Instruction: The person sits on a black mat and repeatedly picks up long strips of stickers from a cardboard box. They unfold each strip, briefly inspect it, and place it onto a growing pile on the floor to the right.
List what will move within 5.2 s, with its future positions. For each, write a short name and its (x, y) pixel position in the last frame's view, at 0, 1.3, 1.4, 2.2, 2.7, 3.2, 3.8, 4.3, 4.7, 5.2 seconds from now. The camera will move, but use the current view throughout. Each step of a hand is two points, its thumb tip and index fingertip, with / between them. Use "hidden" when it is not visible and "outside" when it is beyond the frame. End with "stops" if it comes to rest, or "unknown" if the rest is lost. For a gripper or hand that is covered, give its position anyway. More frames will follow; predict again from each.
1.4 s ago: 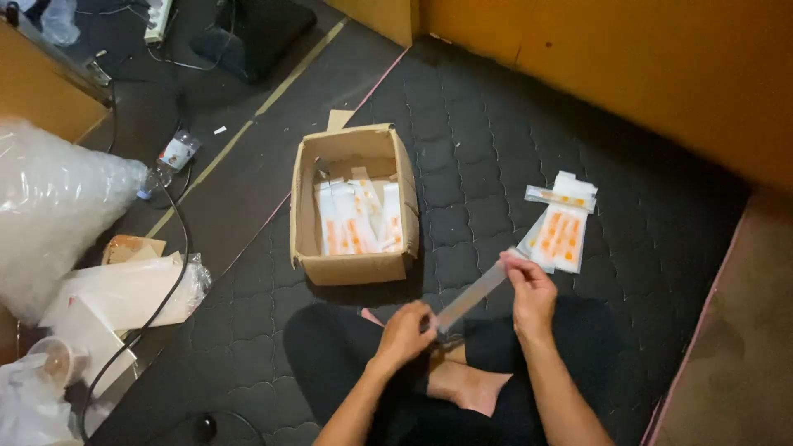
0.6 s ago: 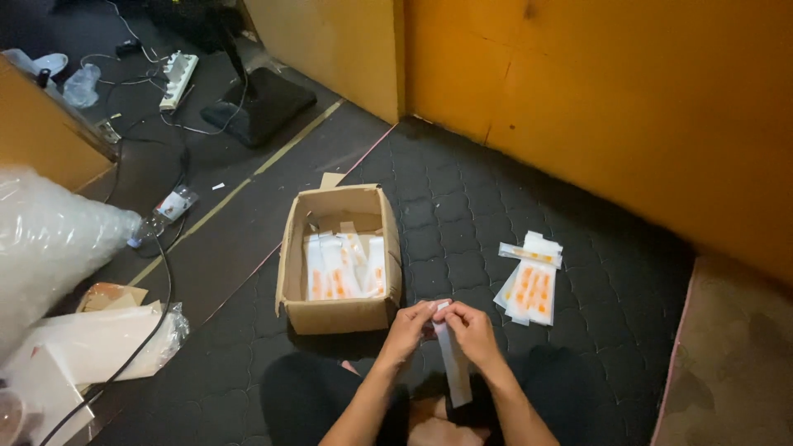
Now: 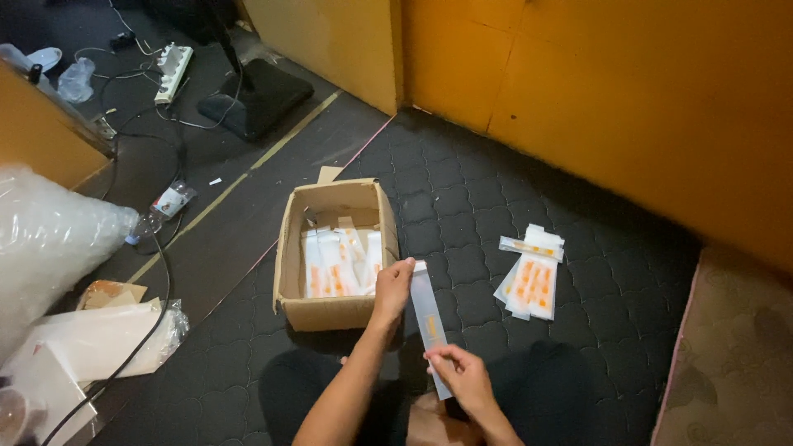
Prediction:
translucent strip with orange print: (430, 328) (436, 326) (436, 327) (443, 340) (460, 364) (457, 367) (441, 324) (445, 325) stops
left hand: (408, 263)/(415, 280) (420, 264)/(430, 269) (419, 265)/(428, 273) (438, 323)/(440, 331) (436, 319)/(447, 314) (454, 316)/(458, 318) (436, 259)/(438, 263) (441, 260)/(442, 263) stops
right hand: (434, 361)/(427, 359) (441, 370)/(432, 363) (440, 370)/(431, 362) (447, 354)/(441, 347) (461, 324)/(442, 323) (457, 323)/(440, 318) (444, 363)/(432, 361) (448, 364)/(436, 361) stops

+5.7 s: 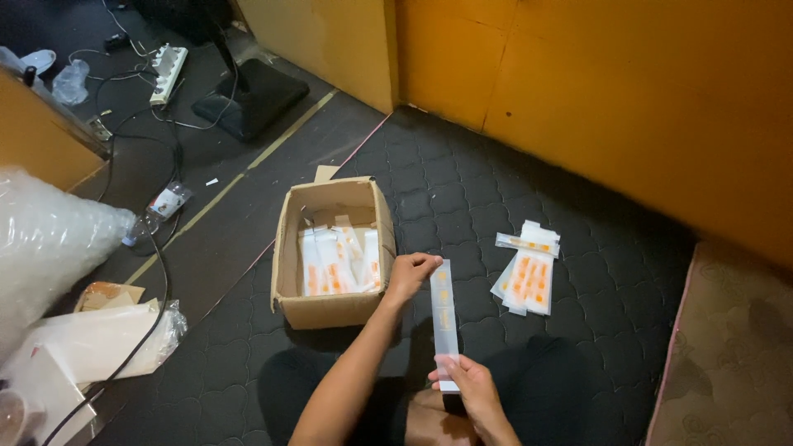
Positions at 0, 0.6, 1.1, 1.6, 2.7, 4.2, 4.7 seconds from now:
translucent strip with orange print: (445, 323) (459, 322) (455, 333) (451, 318) (463, 323) (443, 303) (449, 305)
left hand: (438, 261)/(439, 265) (402, 306)/(405, 307) (423, 330)/(427, 332) (392, 318)/(398, 317) (408, 335)/(410, 334) (445, 249)/(445, 260) (458, 254)/(457, 256)
right hand: (448, 363)/(436, 361) (502, 334)/(496, 333) (432, 326)/(416, 323) (488, 313)/(473, 308) (508, 304)/(497, 299) (449, 349)/(432, 354) (452, 349)/(435, 353)

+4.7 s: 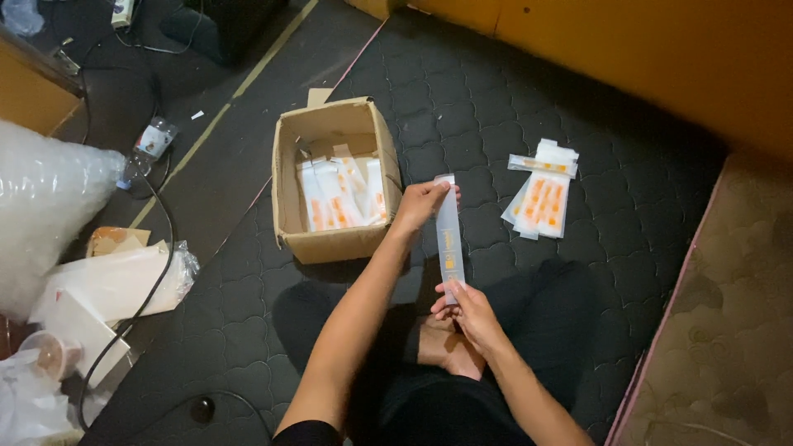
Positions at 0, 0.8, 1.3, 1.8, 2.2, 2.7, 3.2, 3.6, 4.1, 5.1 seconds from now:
translucent strip with orange print: (450, 239) (446, 245) (441, 247) (442, 252) (455, 242) (452, 239) (440, 221) (445, 222) (443, 225) (474, 243)
left hand: (457, 184)/(456, 187) (442, 186)/(456, 190) (437, 188)/(455, 186) (440, 188)/(462, 191) (454, 216)/(455, 196) (459, 202)/(461, 203) (432, 163)/(432, 168) (439, 166)/(438, 171) (434, 169)/(435, 169) (482, 193)/(486, 189)
right hand: (454, 283)/(437, 287) (451, 285)/(434, 291) (449, 293)/(431, 299) (464, 264)/(463, 253) (451, 230)/(460, 224) (455, 218)/(453, 221) (443, 270)/(442, 278) (450, 288)/(445, 285) (450, 287)/(443, 285) (484, 252)/(481, 247)

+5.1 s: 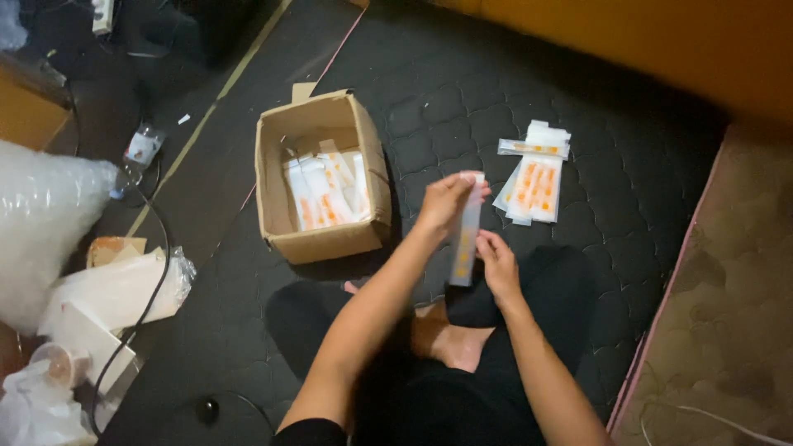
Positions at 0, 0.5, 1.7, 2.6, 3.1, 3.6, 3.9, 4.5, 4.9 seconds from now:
translucent strip with orange print: (467, 229) (542, 202) (543, 180) (539, 174) stops
translucent strip with orange print: hidden hidden hidden hidden hidden (344, 167) (336, 173) (384, 198) (450, 234)
left hand: (472, 177)/(476, 173) (519, 161)/(520, 157) (514, 142)/(510, 139) (431, 134)/(435, 116) (299, 165)/(303, 156) (307, 184)/(301, 164) (308, 168)/(295, 159) (359, 182)/(360, 186) (401, 250)/(405, 252)
right hand: (478, 238)/(477, 232) (544, 202)/(548, 195) (549, 168)/(565, 159) (559, 162)/(575, 149) (317, 149)/(312, 137) (335, 179)/(345, 172) (337, 164)/(339, 163) (402, 205)/(404, 198) (447, 292)/(445, 283)

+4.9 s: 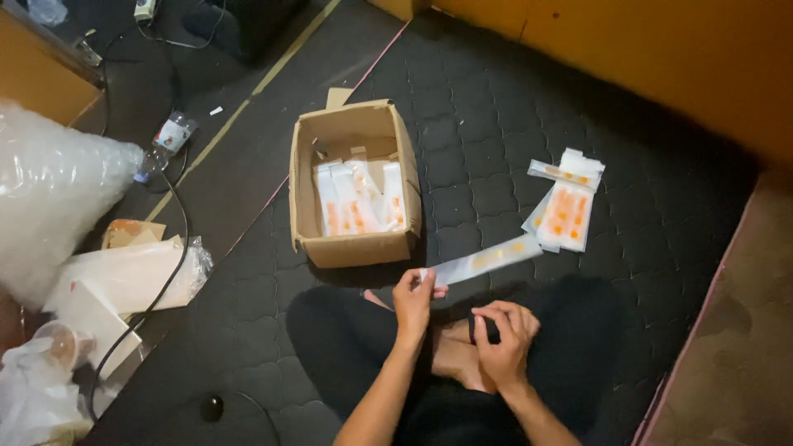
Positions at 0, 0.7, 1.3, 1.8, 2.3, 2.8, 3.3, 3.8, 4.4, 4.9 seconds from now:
translucent strip with orange print: (481, 261) (476, 277) (461, 264) (465, 263) (465, 262) (448, 274) (482, 319) (494, 318) (471, 281) (465, 262)
left hand: (431, 274)/(433, 275) (432, 271)/(432, 272) (408, 259)/(409, 260) (415, 255)/(415, 256) (414, 255)/(414, 255) (413, 236)/(406, 221) (483, 326)/(488, 312) (459, 283)/(466, 270) (470, 218)/(472, 225) (464, 199)/(470, 207)
right hand: (477, 321)/(476, 312) (476, 283)/(469, 259) (540, 270)/(523, 247) (516, 269)/(527, 248) (515, 270)/(532, 248) (489, 330)/(485, 323) (474, 310)/(464, 308) (515, 277)/(484, 280) (480, 280)/(455, 282) (480, 315)/(455, 320)

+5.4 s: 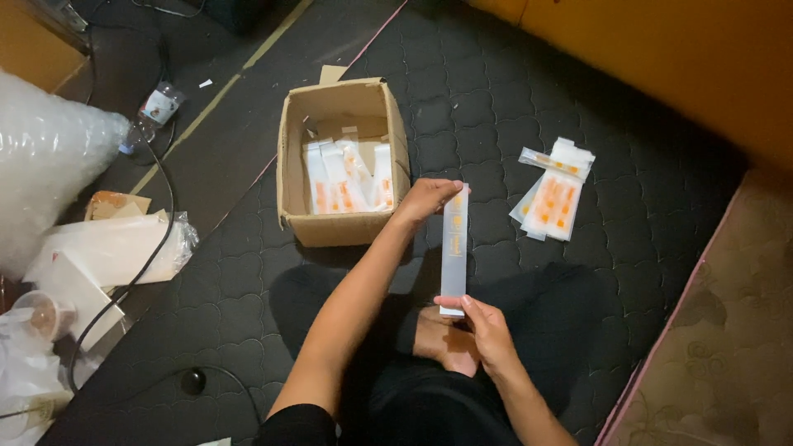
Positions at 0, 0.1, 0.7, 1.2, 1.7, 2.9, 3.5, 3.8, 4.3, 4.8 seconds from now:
translucent strip with orange print: (455, 249) (455, 250) (469, 252) (451, 250) (472, 262) (469, 243) (468, 243) (468, 254) (472, 314) (448, 270)
left hand: (459, 186)/(465, 194) (458, 185)/(465, 194) (431, 205)/(435, 210) (420, 253)/(419, 253) (441, 261)/(442, 259) (406, 239)/(404, 237) (406, 240)/(404, 238) (410, 258)/(411, 256) (463, 257)/(467, 256) (456, 246)/(459, 248)
right hand: (465, 298)/(439, 303) (466, 299)/(439, 303) (511, 284)/(497, 302) (452, 292)/(449, 275) (451, 276)/(452, 249) (524, 258)/(526, 230) (516, 265)/(525, 231) (515, 260)/(518, 236) (466, 267)/(461, 272) (460, 271)/(447, 264)

